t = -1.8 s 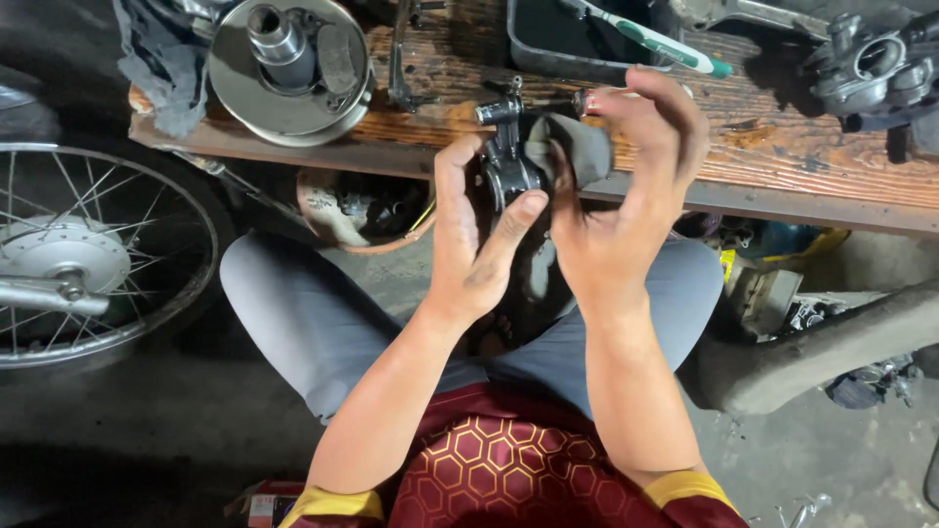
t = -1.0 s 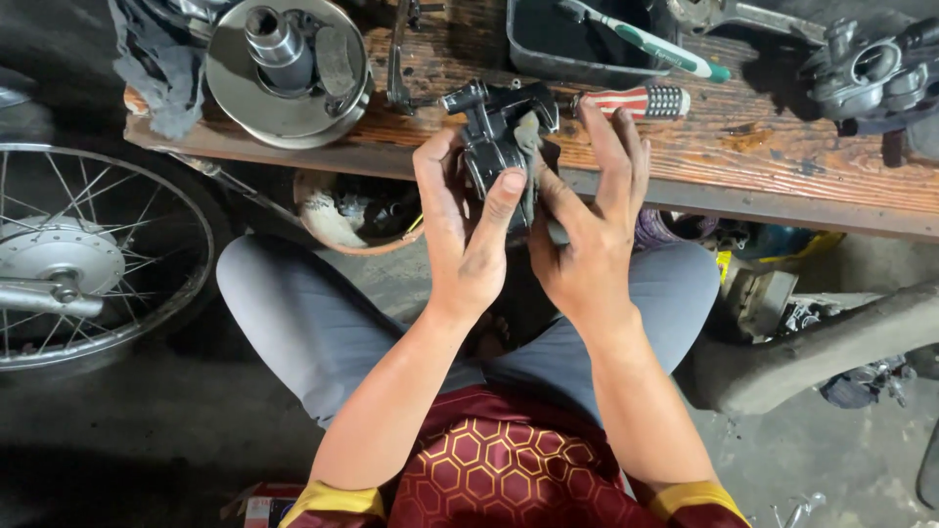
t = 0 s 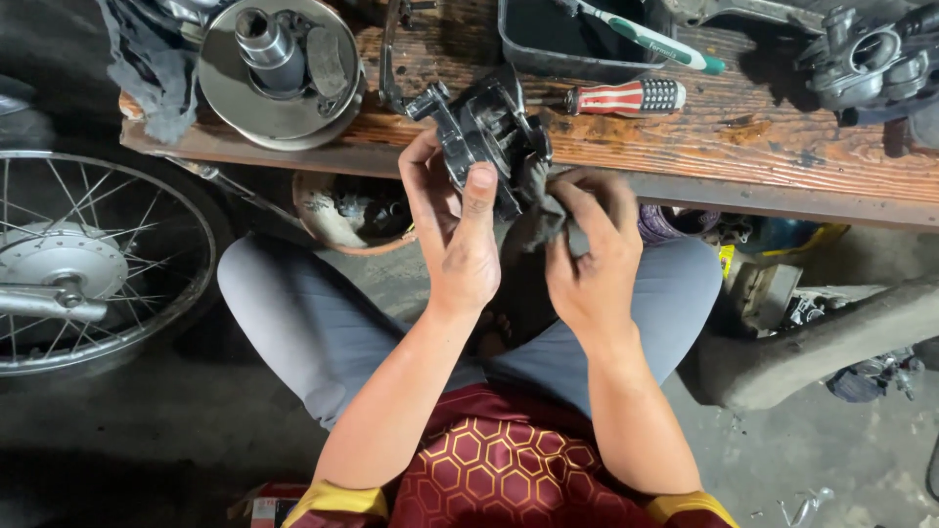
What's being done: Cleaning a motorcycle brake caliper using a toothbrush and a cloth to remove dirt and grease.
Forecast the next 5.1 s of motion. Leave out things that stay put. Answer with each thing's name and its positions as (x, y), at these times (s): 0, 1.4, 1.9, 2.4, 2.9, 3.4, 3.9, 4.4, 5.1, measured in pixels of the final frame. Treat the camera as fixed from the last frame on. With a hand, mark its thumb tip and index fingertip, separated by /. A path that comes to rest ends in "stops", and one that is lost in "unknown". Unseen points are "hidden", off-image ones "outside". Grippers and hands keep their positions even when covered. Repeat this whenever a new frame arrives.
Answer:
black brake caliper: (484, 142) (506, 149) (524, 163) (497, 147) (478, 150) (508, 157) (540, 178) (515, 194) (514, 209)
grey cleaning cloth: (543, 217) (533, 245) (536, 284) (588, 267) (588, 244) (543, 230) (605, 199) (573, 207) (575, 213)
left hand: (488, 167)/(453, 132) (488, 197)/(467, 129) (508, 202)/(501, 141) (482, 183)/(456, 125) (412, 157)/(450, 110) (482, 179)/(478, 133) (505, 176)/(515, 130) (558, 233)/(533, 161) (471, 179)/(522, 149)
right hand: (565, 218)/(544, 185) (542, 238)/(522, 192) (543, 223)/(530, 234) (612, 229)/(580, 227) (625, 210)/(612, 171) (552, 226)/(556, 199) (628, 183)/(616, 189) (572, 189)/(559, 175) (565, 214)/(566, 193)

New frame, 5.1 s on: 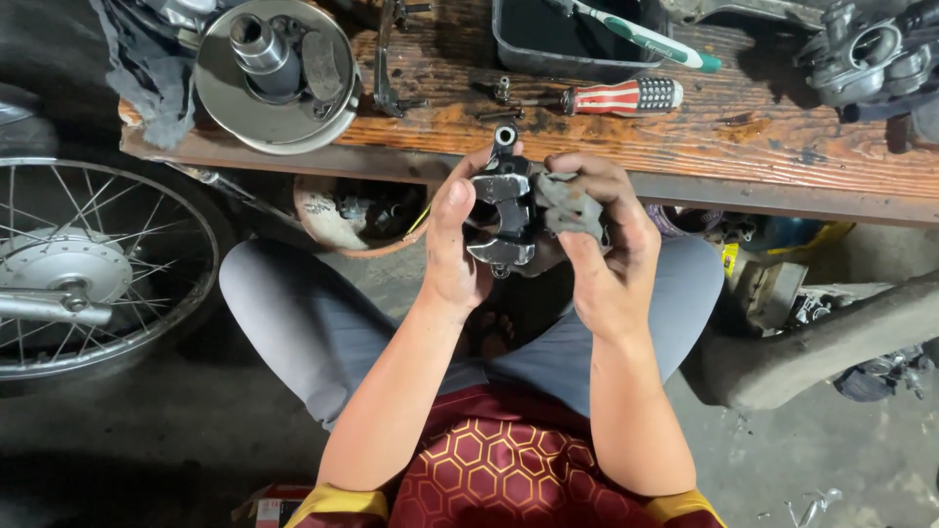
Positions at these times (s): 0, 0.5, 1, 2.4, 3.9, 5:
black brake caliper: (503, 210) (495, 185) (476, 199) (494, 223) stops
grey cleaning cloth: (565, 213) (522, 224) (563, 220) (549, 235) (547, 211) (591, 202)
left hand: (459, 181)/(510, 149) (457, 151)/(491, 152) (424, 173)/(481, 132) (484, 198)/(513, 177) (483, 207)/(522, 143) (442, 199)/(514, 141)
right hand: (555, 215)/(556, 193) (500, 250)/(500, 208) (581, 220)/(577, 206) (556, 222)/(528, 221) (560, 212)/(533, 200) (600, 219)/(594, 192)

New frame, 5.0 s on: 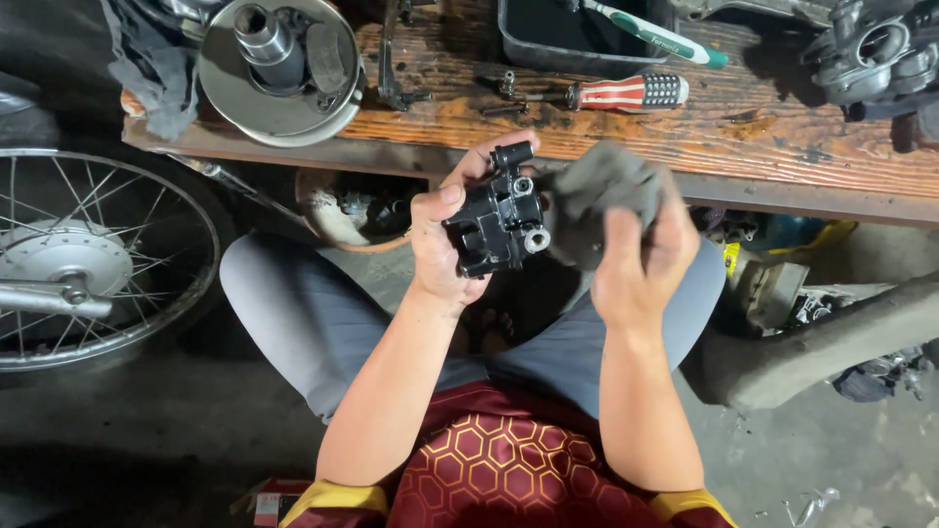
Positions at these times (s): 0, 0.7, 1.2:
black brake caliper: (499, 220) (496, 134) (491, 107)
grey cleaning cloth: (599, 198) (540, 167) (533, 180)
left hand: (451, 192)/(523, 137) (505, 124)/(494, 118) (473, 97)/(470, 97)
right hand: (607, 216)/(601, 188) (538, 187)/(543, 150) (525, 190)/(540, 152)

